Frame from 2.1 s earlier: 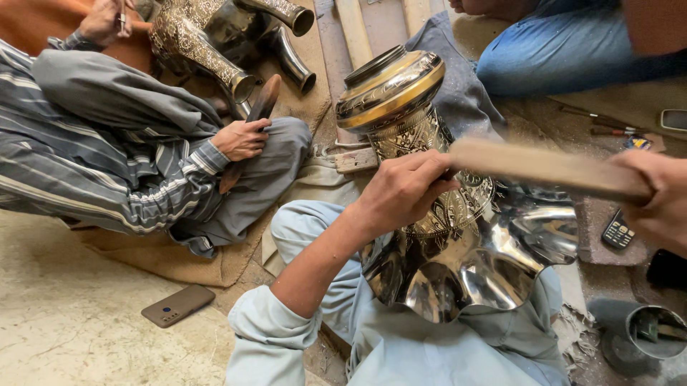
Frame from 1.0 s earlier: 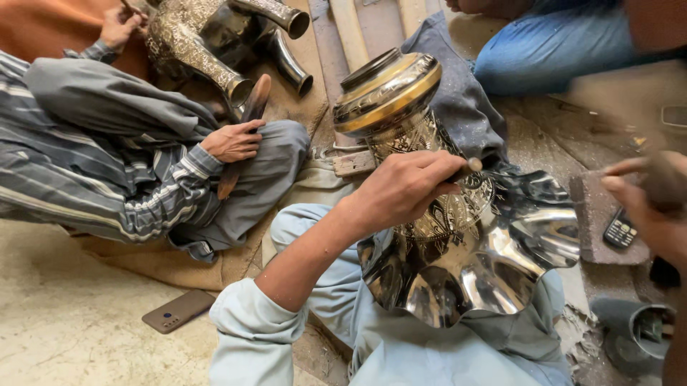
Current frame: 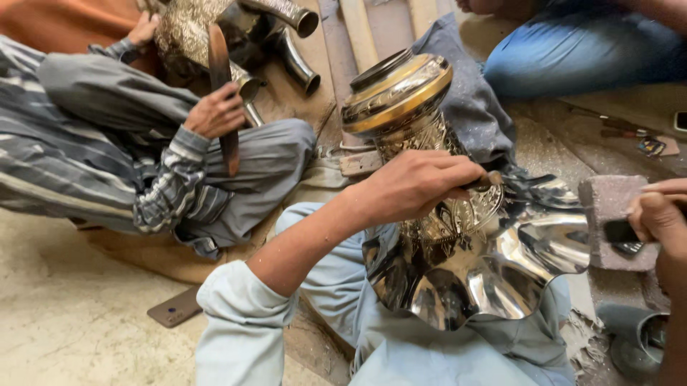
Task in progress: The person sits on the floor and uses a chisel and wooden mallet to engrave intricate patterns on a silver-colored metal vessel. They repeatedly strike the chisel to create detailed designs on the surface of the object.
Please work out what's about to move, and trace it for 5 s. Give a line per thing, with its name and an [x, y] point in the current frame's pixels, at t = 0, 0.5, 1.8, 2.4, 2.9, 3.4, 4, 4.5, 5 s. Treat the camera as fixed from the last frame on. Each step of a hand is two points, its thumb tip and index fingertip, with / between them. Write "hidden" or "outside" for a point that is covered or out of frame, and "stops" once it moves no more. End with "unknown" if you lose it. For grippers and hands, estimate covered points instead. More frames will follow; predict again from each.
flat wooden mallet: [633, 228] [629, 232] hidden [541, 160] [555, 152] [627, 139] [564, 177] [678, 189] [598, 195]
small metal chisel: [487, 181] [492, 187] [466, 177] [451, 181] [454, 175] [456, 177] [456, 185] [471, 182] [486, 188]
left hand: [466, 198]/[479, 177] [468, 202]/[488, 182] [468, 196]/[469, 165] [461, 193]/[455, 173] [458, 194]/[453, 173] [457, 194]/[457, 170] [459, 196]/[463, 170] [460, 198]/[472, 175] [466, 203]/[483, 177]
right hand: [614, 207]/[619, 198] [617, 216]/[618, 197] [626, 192]/[647, 207] [596, 183]/[597, 169] [588, 183]/[586, 174] [602, 186]/[595, 179] [600, 196]/[604, 188] [604, 200]/[606, 191] [634, 219]/[628, 200]

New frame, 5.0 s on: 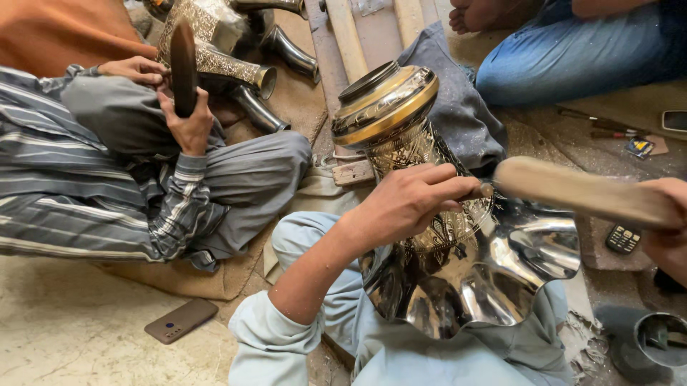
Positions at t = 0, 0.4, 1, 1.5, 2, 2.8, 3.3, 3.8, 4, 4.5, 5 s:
flat wooden mallet: [593, 195] [645, 172] [666, 168] [650, 96] [537, 125] [531, 149] [523, 125] [537, 121] [617, 91] [542, 124] [495, 171]
small metal chisel: [480, 192] [422, 157] [446, 183] [443, 180] [444, 182] [453, 187] [415, 191] [455, 184] [453, 186] [449, 188] [447, 193]
left hand: [461, 207]/[476, 182] [437, 178]/[431, 153] [457, 197]/[450, 174] [452, 196]/[444, 175] [452, 198]/[448, 174] [450, 201]/[451, 186] [441, 196]/[426, 185] [461, 205]/[459, 176] [459, 205]/[457, 178] [456, 208]/[450, 184] [454, 206]/[447, 186]
right hand: [628, 217]/[621, 199] [628, 213]/[635, 196] [594, 186]/[598, 168] [542, 168]/[552, 155] [538, 179]/[543, 159] [567, 194]/[562, 171] [473, 230]/[467, 213] [579, 182]/[592, 177] [567, 202]/[572, 190] [592, 190]/[581, 174] [586, 185]/[571, 164]

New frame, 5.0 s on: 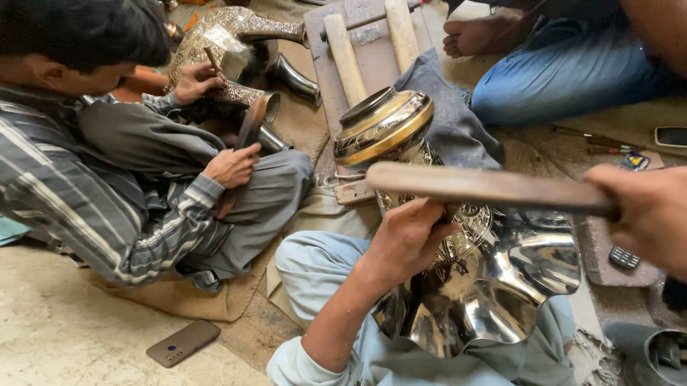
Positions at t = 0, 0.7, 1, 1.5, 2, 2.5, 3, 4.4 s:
flat wooden mallet: [496, 189] [530, 176] [560, 140] [508, 166] [484, 182] [486, 171] [475, 190] [481, 182]
small metal chisel: [450, 211] [450, 207] [449, 208] [450, 204] [444, 209] [446, 208] [433, 219] [437, 210]
right hand: [586, 202]/[570, 181] [581, 217]/[574, 205] [592, 195]/[576, 179] [594, 201]/[578, 180] [597, 205]/[581, 184] [588, 203]/[572, 182] [584, 200]/[562, 176] [608, 201]/[589, 170]

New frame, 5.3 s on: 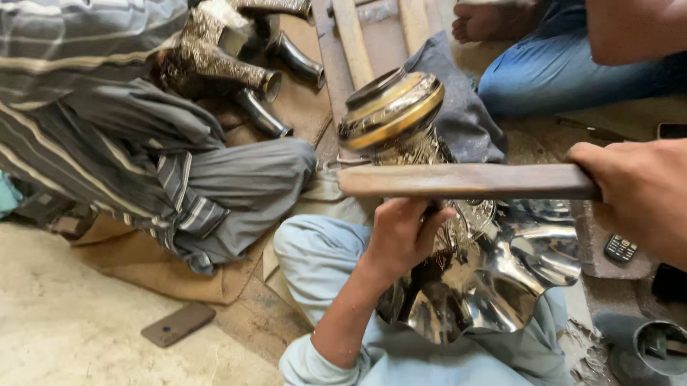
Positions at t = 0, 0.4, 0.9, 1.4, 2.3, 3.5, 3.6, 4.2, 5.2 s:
flat wooden mallet: [472, 181] [510, 145] [594, 90] [479, 190] [569, 114] [475, 178] [473, 185] [488, 159] [468, 175]
right hand: [605, 199]/[571, 168] [626, 195]/[599, 162] [579, 170]/[555, 154] [611, 206]/[588, 183] [601, 187]/[563, 158] [605, 180]/[569, 155] [608, 185]/[576, 162] [621, 176]/[593, 136] [608, 173]/[578, 147]

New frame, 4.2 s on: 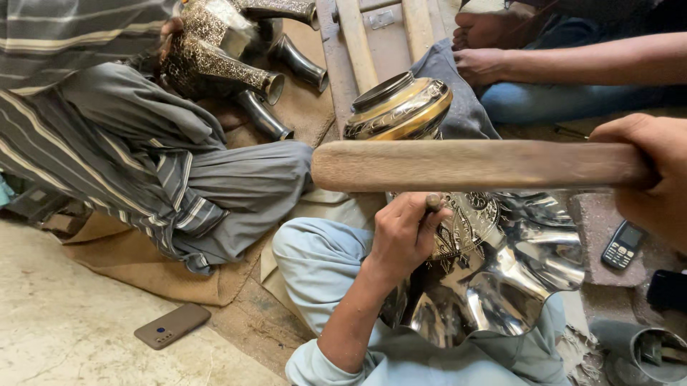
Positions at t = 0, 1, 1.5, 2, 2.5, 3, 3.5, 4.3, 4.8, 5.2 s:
flat wooden mallet: [485, 165] [465, 181] [497, 108] [473, 164] [458, 170] [484, 139] [465, 174] [457, 184] [425, 163] [440, 187]
small metal chisel: [432, 206] [422, 217] [430, 210] [426, 206] [427, 213] [424, 198] [424, 207] [424, 226] stops
right hand: [615, 184]/[588, 145] [602, 182]/[574, 155] [606, 175]/[589, 144] [602, 168]/[572, 145] [587, 178]/[558, 141] [601, 178]/[574, 151] [588, 174]/[558, 147] [613, 173]/[582, 132] [553, 175]/[534, 147] [566, 171]/[538, 142]

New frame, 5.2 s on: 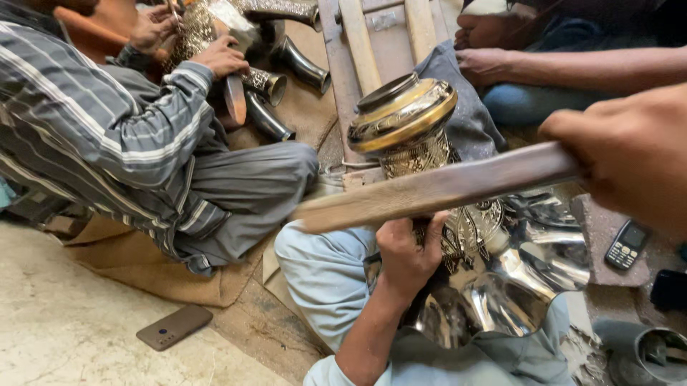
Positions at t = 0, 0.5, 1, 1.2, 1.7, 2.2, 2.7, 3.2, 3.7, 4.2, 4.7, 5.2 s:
flat wooden mallet: [442, 189] [423, 201] [431, 218] [435, 193] [438, 208] [455, 210] [446, 203] [416, 233] [469, 204] [467, 201] [487, 195] [420, 213]
small metal chisel: [421, 227] [420, 237] [422, 249] [420, 227] [420, 239] [422, 244] [418, 238] [420, 240] [422, 242] [421, 237] [420, 237] [420, 251]
left hand: [444, 212]/[427, 204] [435, 217]/[426, 204] [440, 219]/[431, 210] [440, 219]/[425, 210] [436, 219]/[426, 212] [438, 223]/[427, 212] [440, 221]/[426, 210] [433, 230]/[427, 217] [438, 226]/[424, 214] stops
right hand: [569, 172]/[540, 144] [589, 175]/[546, 141] [569, 189]/[542, 168] [562, 171]/[541, 155] [587, 185]/[556, 161] [582, 192]/[559, 165] [581, 190]/[544, 168] [588, 206]/[548, 183] [597, 192]/[549, 168] [616, 185]/[568, 160] [607, 187]/[588, 170] [580, 204]/[537, 168]

